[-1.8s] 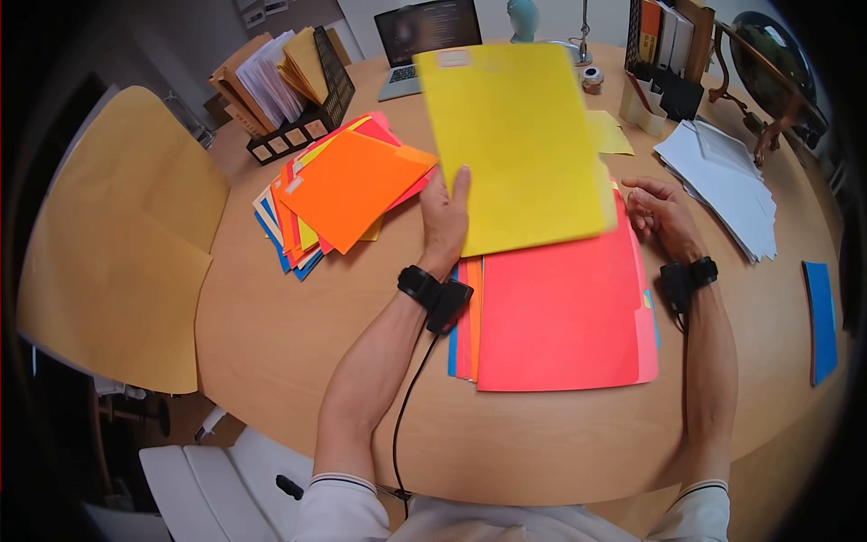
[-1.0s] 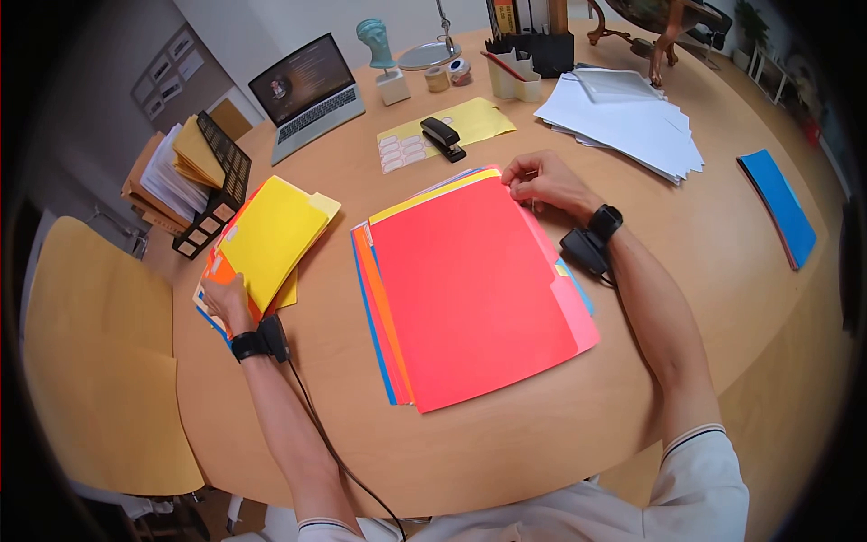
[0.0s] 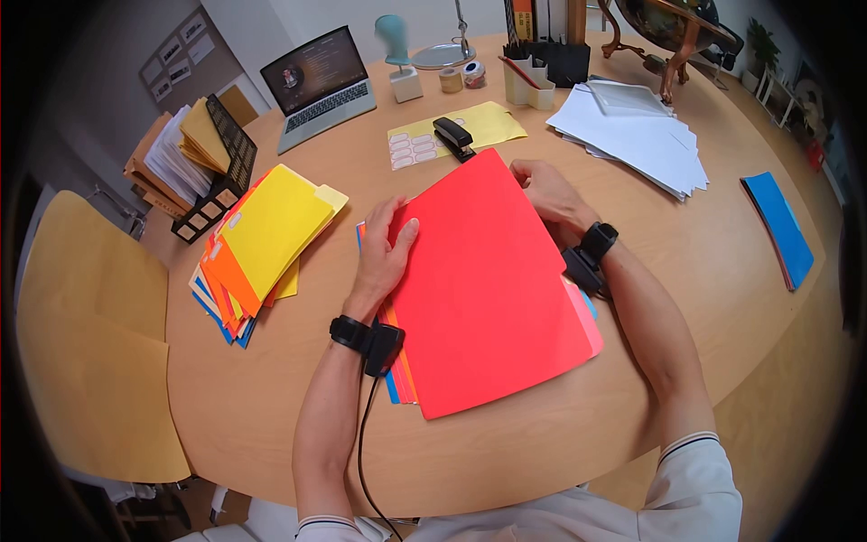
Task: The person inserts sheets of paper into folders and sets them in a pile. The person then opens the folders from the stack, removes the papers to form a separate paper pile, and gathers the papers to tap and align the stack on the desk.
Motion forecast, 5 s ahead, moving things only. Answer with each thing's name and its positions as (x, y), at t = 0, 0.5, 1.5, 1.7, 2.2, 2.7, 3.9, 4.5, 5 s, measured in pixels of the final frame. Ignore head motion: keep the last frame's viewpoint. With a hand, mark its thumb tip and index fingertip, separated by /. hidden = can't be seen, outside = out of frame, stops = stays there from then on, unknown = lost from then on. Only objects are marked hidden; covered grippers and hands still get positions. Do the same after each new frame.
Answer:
red folder: (485, 285) (442, 325) hidden hidden hidden (413, 332) (426, 326) (478, 288) (491, 304)
white paper sheets: hidden (506, 291) (490, 271) (496, 261) (501, 184) (594, 117) (632, 135) stops
left hand: (415, 224)/(404, 199) (354, 209)/(378, 210) unknown
right hand: (496, 197)/(512, 193) (499, 214)/(508, 188) (516, 206)/(516, 172) (528, 197)/(524, 170) (573, 152)/(569, 151) (644, 151)/(650, 152) (678, 163)/(699, 173) (579, 140)/(583, 162) (515, 185)/(529, 201)

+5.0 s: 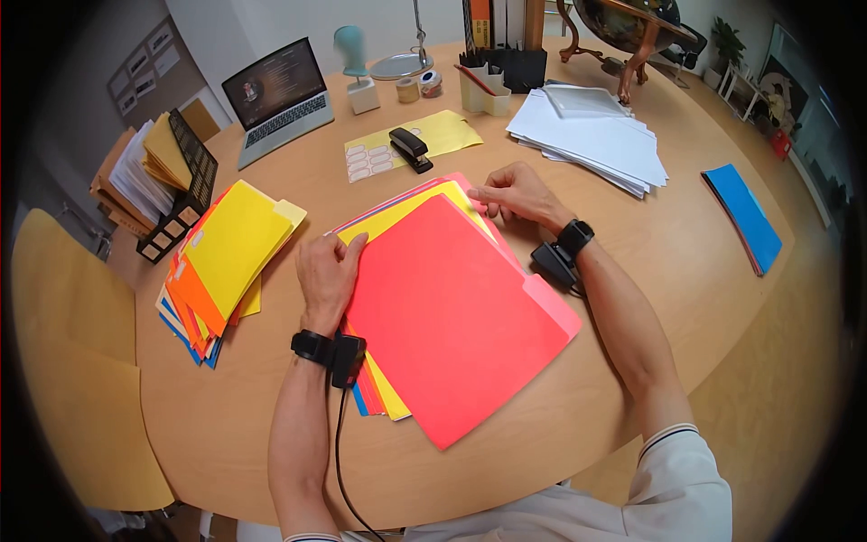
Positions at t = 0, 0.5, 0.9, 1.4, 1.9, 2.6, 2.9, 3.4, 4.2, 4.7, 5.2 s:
red folder: (452, 312) (444, 298) (434, 300) (395, 240) (258, 194) (236, 226) (233, 242) (218, 247) stops
yellow folder: (386, 222) (386, 222) (386, 222) (386, 222) (386, 222) (386, 222) (386, 222) (453, 299) (372, 344) (358, 346) (364, 350)
white paper sheets: hidden hidden hidden hidden hidden hidden hidden hidden (444, 305) (450, 302) (461, 259)
left hand: (362, 241)/(341, 260) (331, 225)/(331, 247) (314, 222)/(321, 256) (289, 226)/(314, 238) (301, 222)/(315, 226) (189, 271)/(193, 273) (187, 249)/(180, 246) (378, 240)/(375, 220) (305, 222)/(318, 237) (273, 246)/(285, 243) (331, 60)/(342, 62)
right hand: (471, 192)/(486, 207) (461, 197)/(483, 220) (472, 184)/(479, 212) (481, 188)/(482, 199) (495, 156)/(486, 156) (483, 204)/(481, 198) (481, 206)/(481, 198) (480, 208)/(481, 199) (457, 222)/(469, 196) (468, 225)/(465, 184) (507, 183)/(504, 177)

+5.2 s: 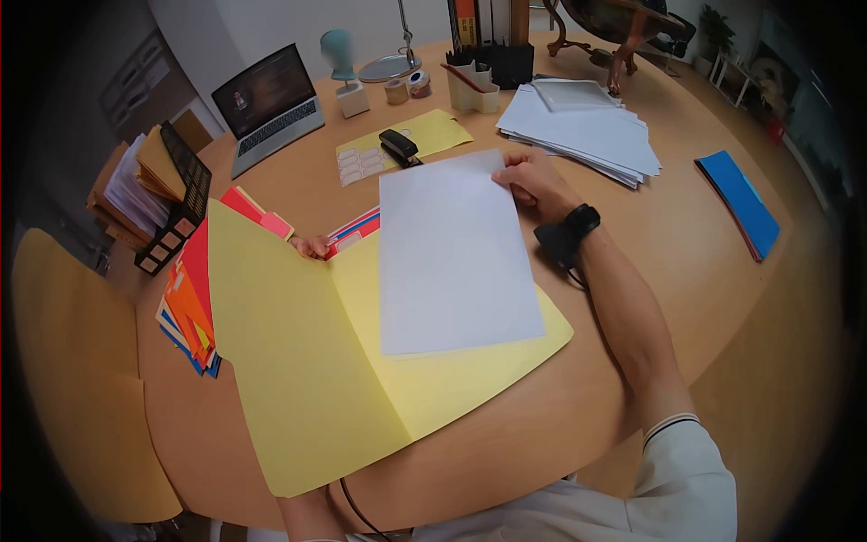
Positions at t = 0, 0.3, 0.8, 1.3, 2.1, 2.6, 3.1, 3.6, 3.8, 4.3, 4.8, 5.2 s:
yellow folder: (363, 352) (373, 346) (374, 344) (379, 337) (389, 278) (423, 264) (428, 267) (387, 158) (347, 161) (231, 218) (228, 249) (228, 249)
white paper sheets: (455, 257) (504, 141) (568, 132) (578, 131) stops
left hand: (317, 65)/(329, 67) (316, 65)/(327, 66) (313, 65)/(325, 66) (291, 261)/(306, 254) (258, 241)/(291, 243) (283, 233)/(295, 245) (281, 232)/(300, 244) (330, 230)/(338, 215) (324, 229)/(330, 227) (199, 269)/(199, 266) (262, 233)/(257, 229) (361, 253)/(347, 228)
right hand: (498, 179)/(495, 173) (581, 141)/(583, 142) (642, 150)/(641, 138) (626, 154)/(622, 146) (470, 180)/(477, 196) (483, 156)/(486, 192) (487, 219)/(501, 208) (471, 162)/(483, 163) (455, 167)/(459, 169) (469, 198)/(467, 194) (476, 209)/(468, 196) (476, 215)/(468, 200)

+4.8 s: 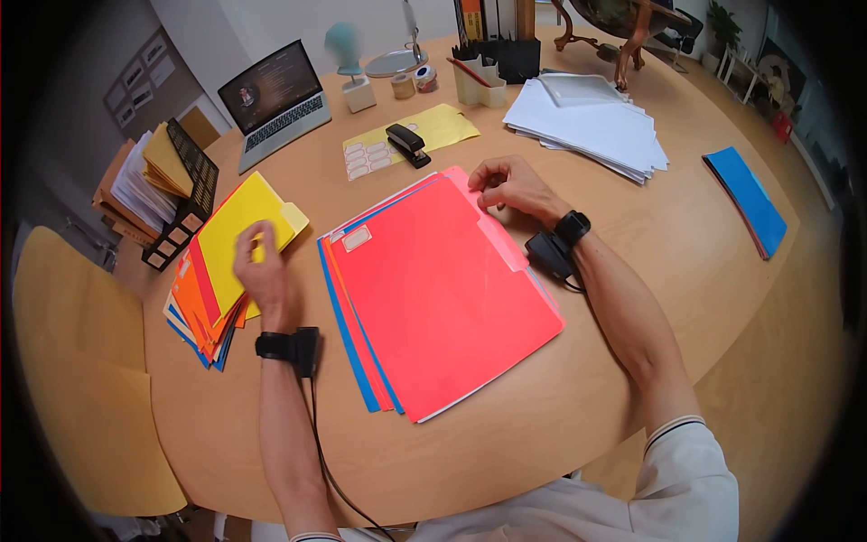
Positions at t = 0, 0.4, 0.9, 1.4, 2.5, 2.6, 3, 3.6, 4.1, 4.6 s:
red folder with label: (443, 289) (443, 289) (431, 292) (431, 296) (441, 290) (438, 288) (351, 353) (357, 353) (368, 350) (368, 349)
white paper sheets: hidden hidden hidden hidden hidden hidden (432, 305) (441, 274) (470, 206) (558, 120)
left hand: (268, 228)/(264, 224) (368, 247)/(353, 222) (344, 234)/(334, 221) (301, 244)/(283, 243) (359, 239)/(350, 220) (349, 231)/(346, 219) (268, 248)/(290, 251) (254, 247)/(296, 251) stops
right hand: (483, 203)/(474, 190) (482, 209)/(475, 194) (468, 198)/(475, 193) (472, 197)/(474, 193) (448, 216)/(473, 210) (447, 221)/(473, 211) (445, 233)/(474, 214) (468, 223)/(479, 206) (510, 163)/(513, 164) (571, 143)/(566, 141)

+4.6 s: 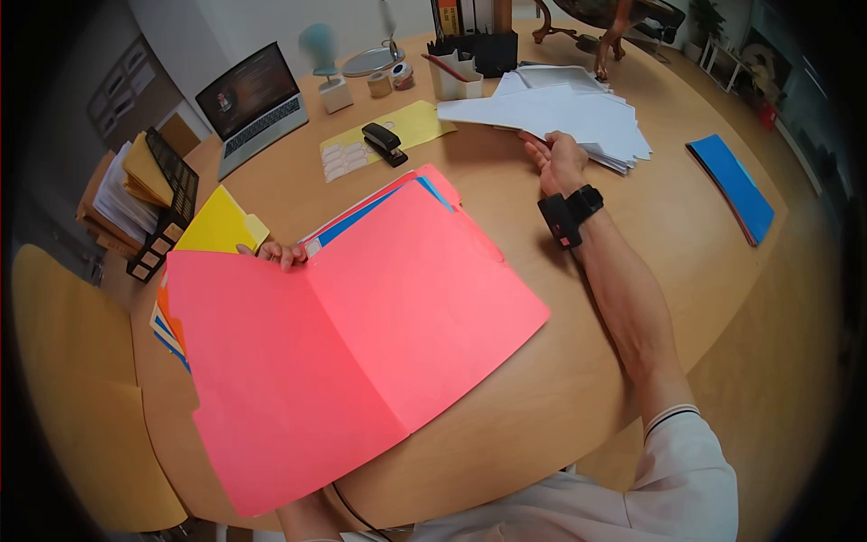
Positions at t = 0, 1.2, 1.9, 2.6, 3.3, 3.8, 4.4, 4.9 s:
red folder with label: (352, 352) (350, 349) (353, 352) (388, 298) (401, 277) (349, 185) (238, 198) (210, 262)
white paper sheets: (535, 112) (543, 113) (561, 117) stops
left hand: (236, 248)/(279, 258) (236, 245)/(279, 258) (238, 244)/(279, 258) (245, 240)/(276, 254) (276, 233)/(283, 269) (247, 240)/(266, 239) (213, 251)/(215, 251) (170, 306)/(157, 318)
right hand: (550, 135)/(545, 133) (561, 151)/(552, 147) (574, 144)/(572, 138) (460, 179)/(464, 191) (453, 189)/(461, 199) (453, 186)/(446, 189) (444, 179)/(436, 176) (462, 188)/(453, 176)

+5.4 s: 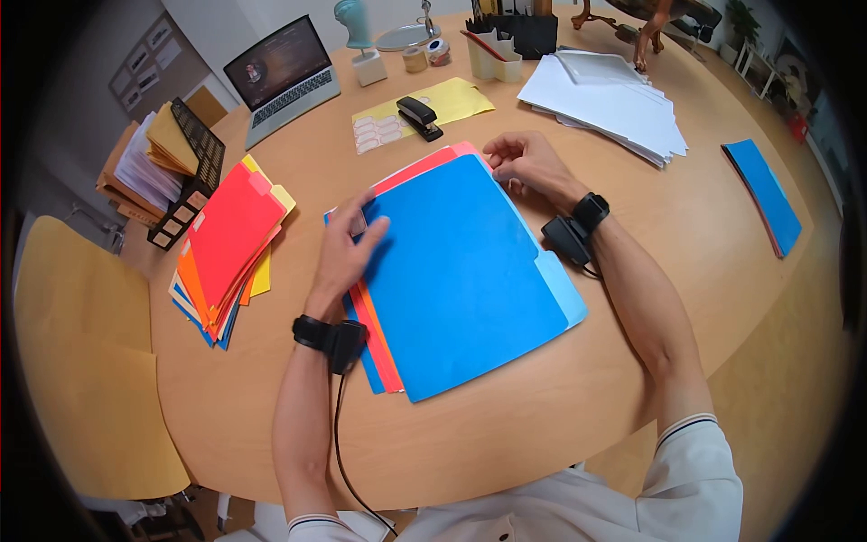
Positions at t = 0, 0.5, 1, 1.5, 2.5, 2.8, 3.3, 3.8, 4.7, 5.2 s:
blue folder with label: (463, 275) (457, 272) (450, 281) (357, 336) (377, 337) (375, 334) (376, 334) (377, 335) (431, 235) (446, 263)
white paper sheets: hidden hidden hidden (451, 290) (487, 189) (562, 109) (598, 100) (602, 102) stops
left hand: (378, 218)/(370, 194) (382, 216)/(369, 192) (341, 203)/(360, 201) (297, 235)/(315, 245) (283, 230)/(314, 242) (288, 233)/(316, 240) (284, 222)/(315, 240) (294, 232)/(316, 241) (312, 202)/(319, 234) (304, 201)/(313, 227)
right hand: (498, 176)/(488, 156) (467, 175)/(473, 156) (455, 191)/(473, 161) (465, 197)/(473, 162) (565, 128)/(550, 123) (629, 114)/(626, 116) (663, 124)/(658, 121) (641, 125)/(642, 123) (491, 131)/(505, 162) (494, 202)/(498, 196)

